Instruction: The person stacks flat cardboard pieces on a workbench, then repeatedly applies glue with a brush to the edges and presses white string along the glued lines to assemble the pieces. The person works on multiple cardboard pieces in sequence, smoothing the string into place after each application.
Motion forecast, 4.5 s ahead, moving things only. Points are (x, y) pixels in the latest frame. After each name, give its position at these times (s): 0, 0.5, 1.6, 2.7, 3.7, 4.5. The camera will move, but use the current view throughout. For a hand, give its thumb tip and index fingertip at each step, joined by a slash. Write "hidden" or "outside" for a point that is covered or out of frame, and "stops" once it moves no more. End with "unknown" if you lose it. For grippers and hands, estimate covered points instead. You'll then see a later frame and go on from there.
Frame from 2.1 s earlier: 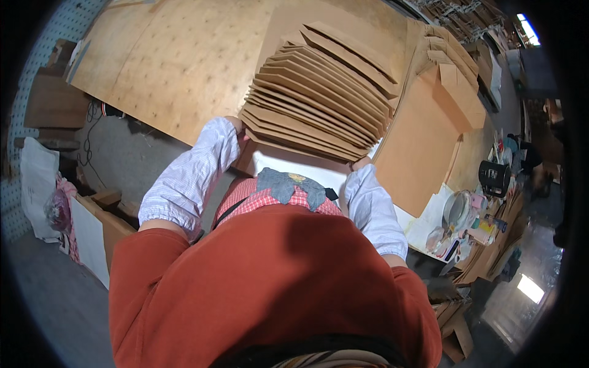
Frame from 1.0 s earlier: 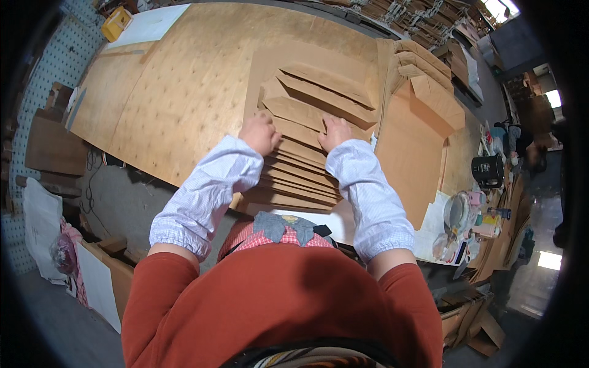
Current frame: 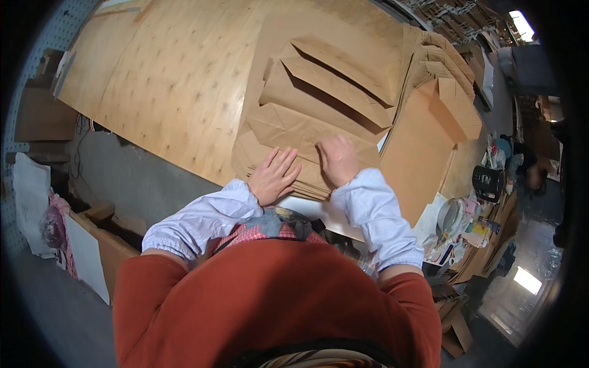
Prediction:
stack of brown paper bags: (318, 115) (314, 117) (314, 107) (310, 111) (311, 113) (306, 109)
left hand: (293, 188)/(298, 166) (285, 213)/(297, 190) (302, 191)/(314, 173) (311, 199)/(321, 169) (282, 178)/(278, 151) (249, 153)/(236, 134)
right hand: (321, 150)/(321, 144) (312, 181)/(305, 163) (331, 163)/(326, 148) (337, 147)/(338, 142) (339, 168)/(354, 158) (333, 173)/(351, 157)

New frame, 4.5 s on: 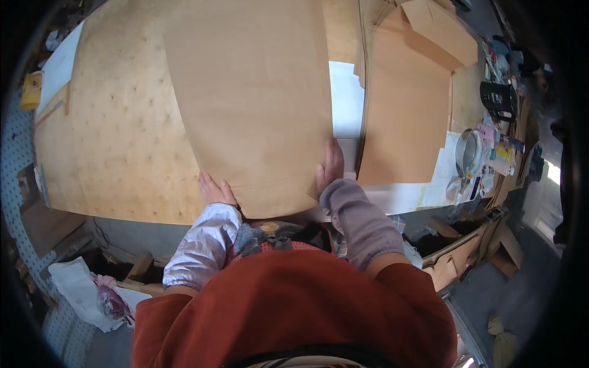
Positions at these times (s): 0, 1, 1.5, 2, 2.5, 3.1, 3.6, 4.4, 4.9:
stack of brown paper bags: (258, 110) (279, 132) (271, 176) (265, 186) (269, 217) (291, 214) (424, 196) (401, 129) (394, 146)
left hand: (224, 183)/(204, 171) (265, 177)/(280, 173) (148, 102)/(147, 75) (142, 104)/(144, 72) (153, 178)/(142, 149) (163, 172)/(158, 149) (309, 203)/(309, 188) (371, 216)/(371, 208) (370, 215)/(370, 207)
right hand: (318, 165)/(330, 141) (335, 178)/(357, 162) (348, 251)/(384, 228) (337, 263)/(375, 240) (374, 275)/(382, 273) (373, 273)/(386, 271) (507, 190)/(506, 177) (363, 106)/(354, 98) (420, 176)/(434, 164)

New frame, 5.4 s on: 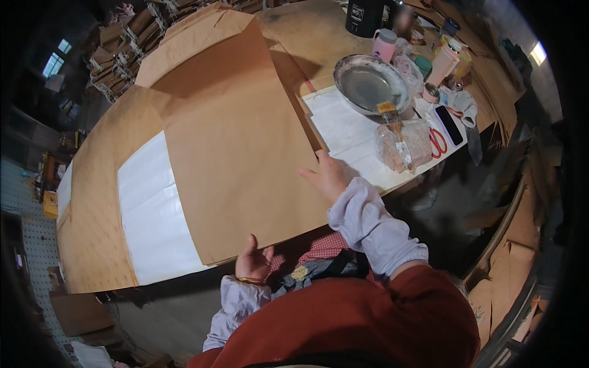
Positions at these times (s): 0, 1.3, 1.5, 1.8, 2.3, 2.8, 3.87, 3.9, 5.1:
stack of brown paper bags: (239, 152) (235, 137) (241, 139) (243, 141) (236, 137) (246, 144) (271, 157) stops
bundle of white strings: (454, 300) (454, 300) (454, 300) (454, 300) (454, 300) (454, 300) (454, 300) (454, 300) (439, 306)
left hand: (251, 236)/(259, 233) (157, 113)/(156, 112) (157, 113)/(156, 112) (153, 118)/(150, 115) (153, 109)/(131, 112) (193, 83)/(176, 66) (262, 226)/(251, 198) (260, 224)/(250, 197) (325, 253)/(331, 239)
right hand: (302, 173)/(318, 160) (257, 43)/(246, 42) (252, 40)/(250, 37) (270, 55)/(276, 42) (219, 53)/(197, 43) (206, 70)/(198, 44) (348, 246)/(352, 228) (353, 249)/(358, 231) (480, 308)/(470, 317)

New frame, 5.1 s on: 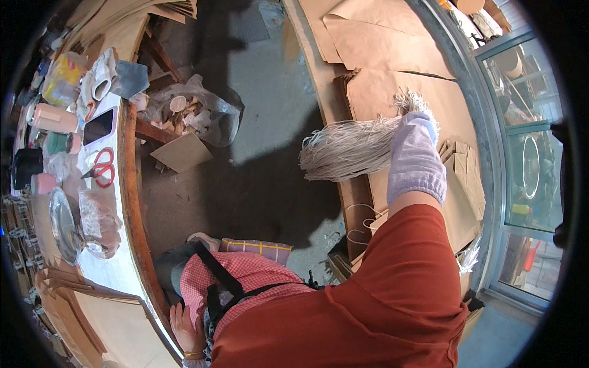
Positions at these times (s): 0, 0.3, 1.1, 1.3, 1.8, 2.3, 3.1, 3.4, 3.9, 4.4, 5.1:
bundle of white strings: (368, 143) (369, 143) (221, 237) outside outside (202, 321) (216, 298) stops
glue brush: (82, 239) (82, 239) (82, 239) (82, 239) (82, 239) (82, 239) (82, 239) (82, 239) (85, 241) (88, 232) (66, 219)
single white string: hidden hidden hidden hidden hidden hidden (194, 323) (202, 331) (214, 361) hidden hidden
left hand: (197, 317)/(186, 307) (198, 314)/(189, 305) (183, 336)/(168, 323) (129, 344)/(119, 314) outside/(162, 354) outside (207, 346)/(204, 344) (207, 335)/(201, 332) outside/(207, 363) (207, 341)/(209, 343) (205, 340)/(207, 341)
right hand: (401, 92)/(407, 106) (404, 100)/(406, 111) (242, 246)/(151, 165) unknown

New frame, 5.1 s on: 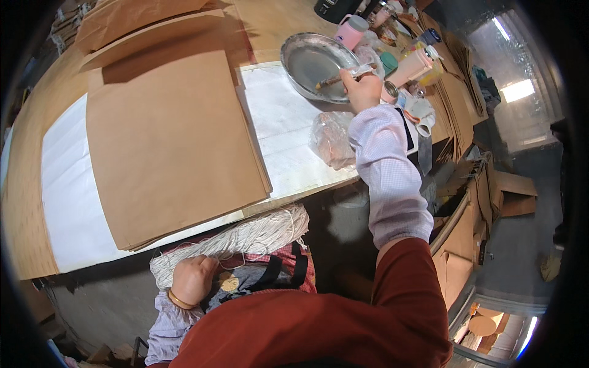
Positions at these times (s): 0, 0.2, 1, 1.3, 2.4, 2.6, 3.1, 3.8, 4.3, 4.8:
glue brush: (342, 76) (360, 78) (361, 88) (221, 208) (248, 184) (255, 176) (353, 143) stops
single white string: hidden hidden hidden hidden (169, 256) (167, 254) (154, 294) (183, 208) (185, 210) (179, 214)
left hand: (216, 267)/(213, 267) (211, 270)/(208, 271) (203, 268)/(199, 270) (168, 269)/(165, 265) (156, 253)/(155, 254) (151, 255)/(151, 256) (146, 295)/(146, 295) (125, 222)/(125, 218) (125, 223)/(121, 218) (140, 234)/(138, 221)
right hand: (339, 71)/(347, 75) (363, 68)/(365, 75) (366, 77)/(378, 89) (228, 210)/(219, 194) (242, 181)/(246, 187) (240, 171)/(251, 172) (351, 165)/(341, 144) (261, 176)/(262, 177) (259, 190)/(271, 182) (254, 185)/(258, 170)

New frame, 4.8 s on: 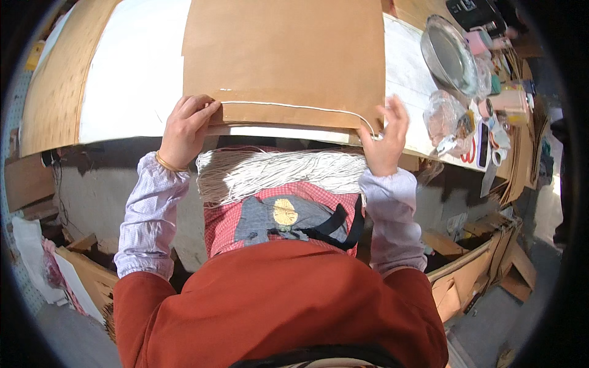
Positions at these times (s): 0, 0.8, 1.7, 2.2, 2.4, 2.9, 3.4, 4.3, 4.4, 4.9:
brown paper bag: (285, 57) (285, 57) (289, 43) (293, 38) (289, 45) (122, 49) (129, 44) stops
glue brush: (457, 134) (457, 134) (457, 134) (457, 134) (457, 134) (457, 134) (457, 135) (479, 81) (478, 86) (457, 84)
single white string: (290, 106) (282, 106) (282, 105) (292, 108) (296, 144) (119, 104) (117, 125) (117, 125) (117, 125) hidden
left hand: (208, 117)/(215, 102) (269, 139)/(253, 88) (201, 101)/(195, 82) (199, 104)/(178, 84) (201, 125)/(205, 127) (61, 121)/(66, 123) (149, 125)/(146, 113) (242, 187)/(243, 181) (243, 190)/(245, 184) (235, 192)/(235, 197)
right hand: (364, 119)/(380, 107) (271, 127)/(292, 80) (361, 111)/(379, 104) (384, 122)/(389, 106) (389, 144)/(388, 126) (174, 77)/(174, 62) (458, 140)/(462, 123) (481, 75)/(482, 80) (479, 78)/(478, 84) (480, 88)/(471, 81)

